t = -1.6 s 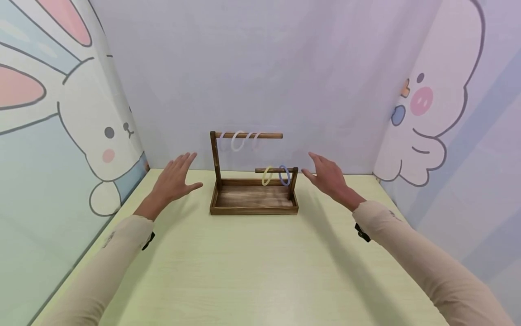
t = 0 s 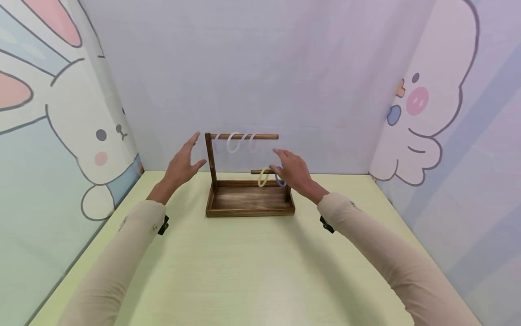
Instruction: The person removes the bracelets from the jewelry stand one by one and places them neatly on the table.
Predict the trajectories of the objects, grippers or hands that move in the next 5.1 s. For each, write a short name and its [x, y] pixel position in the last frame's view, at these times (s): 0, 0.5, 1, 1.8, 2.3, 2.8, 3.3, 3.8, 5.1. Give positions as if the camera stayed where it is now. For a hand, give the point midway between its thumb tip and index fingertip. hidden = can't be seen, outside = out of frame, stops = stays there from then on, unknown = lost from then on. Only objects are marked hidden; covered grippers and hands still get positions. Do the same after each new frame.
pale pink bangle: [252, 143] [252, 143] [252, 143] [252, 143] [252, 143] [252, 143] [253, 143] [256, 143] [269, 144]
left hand: [199, 147] [205, 143] [206, 141] [209, 140] stops
right hand: [272, 158] [263, 155] [257, 150] [252, 148] [249, 147] [249, 148] [250, 149] [254, 148] [275, 144]

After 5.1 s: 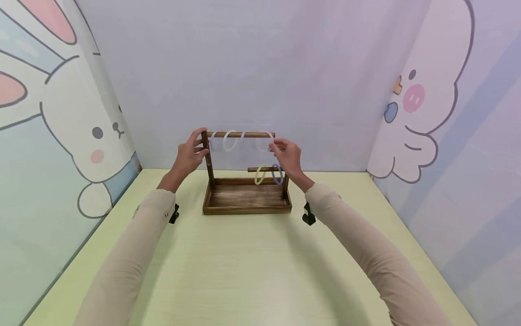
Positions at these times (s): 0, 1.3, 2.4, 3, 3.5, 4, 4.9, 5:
pale pink bangle: [265, 142] [281, 145] [257, 162] [238, 180] [228, 199] [224, 212] [215, 221] [214, 220]
right hand: [270, 142] [288, 143] [265, 159] [246, 177] [236, 197] [231, 209] [221, 218] [220, 218]

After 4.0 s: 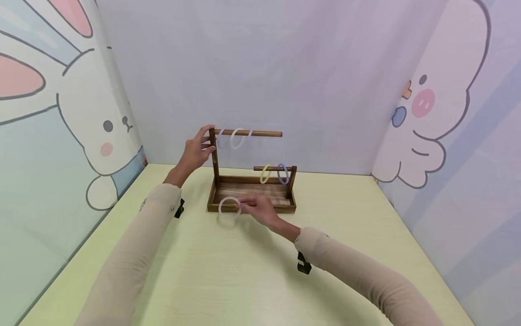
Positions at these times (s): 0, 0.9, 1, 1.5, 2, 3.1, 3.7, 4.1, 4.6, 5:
pale pink bangle: [230, 209] [220, 217] [220, 217] [216, 219] [214, 220] [214, 223] stops
right hand: [237, 206] [227, 215] [226, 215] [224, 215] [222, 215] [224, 217] [224, 218] [224, 217] [224, 216] [226, 211]

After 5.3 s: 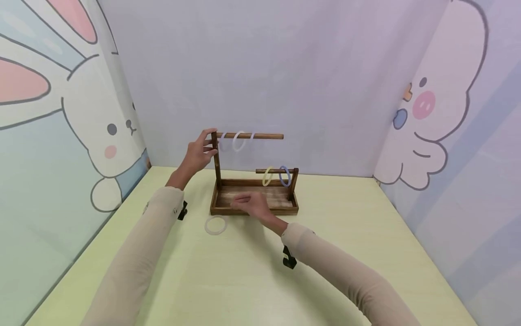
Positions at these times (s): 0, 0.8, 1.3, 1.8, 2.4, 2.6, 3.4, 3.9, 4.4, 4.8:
right hand: [231, 204] [240, 181] [246, 168] [252, 160] [252, 150] [252, 148] [247, 147] [246, 146] [251, 146] [256, 146]

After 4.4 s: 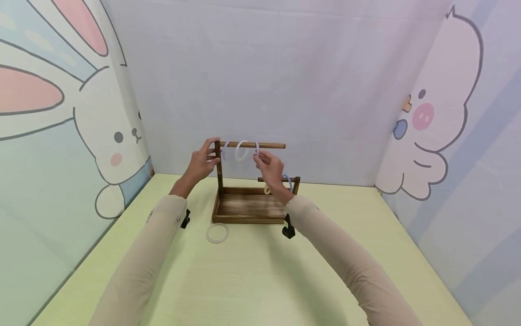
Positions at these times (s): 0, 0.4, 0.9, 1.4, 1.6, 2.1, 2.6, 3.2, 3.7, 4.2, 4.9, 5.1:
pale lavender bangle: [256, 152] [255, 153] [260, 153] [268, 154] [271, 154] [277, 154] [283, 156] [287, 159] [279, 165] [268, 172] [254, 183] [249, 190]
right hand: [254, 154] [259, 154] [266, 155] [273, 155] [276, 156] [284, 156] [290, 156] [294, 159] [285, 163] [276, 170] [262, 183] [258, 188]

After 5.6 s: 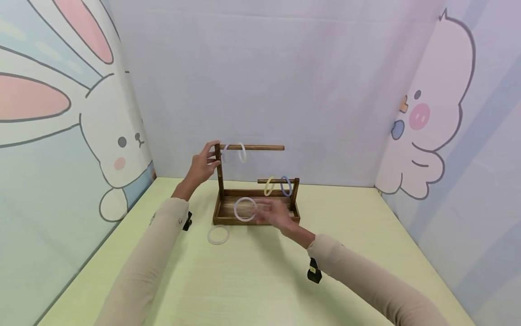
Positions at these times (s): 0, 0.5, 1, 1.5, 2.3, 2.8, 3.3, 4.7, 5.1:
pale lavender bangle: [245, 209] [243, 222] [242, 229] [240, 232] stops
right hand: [253, 208] [250, 221] [249, 228] [248, 230] [251, 230] [251, 230] [252, 228] [252, 199] [249, 193]

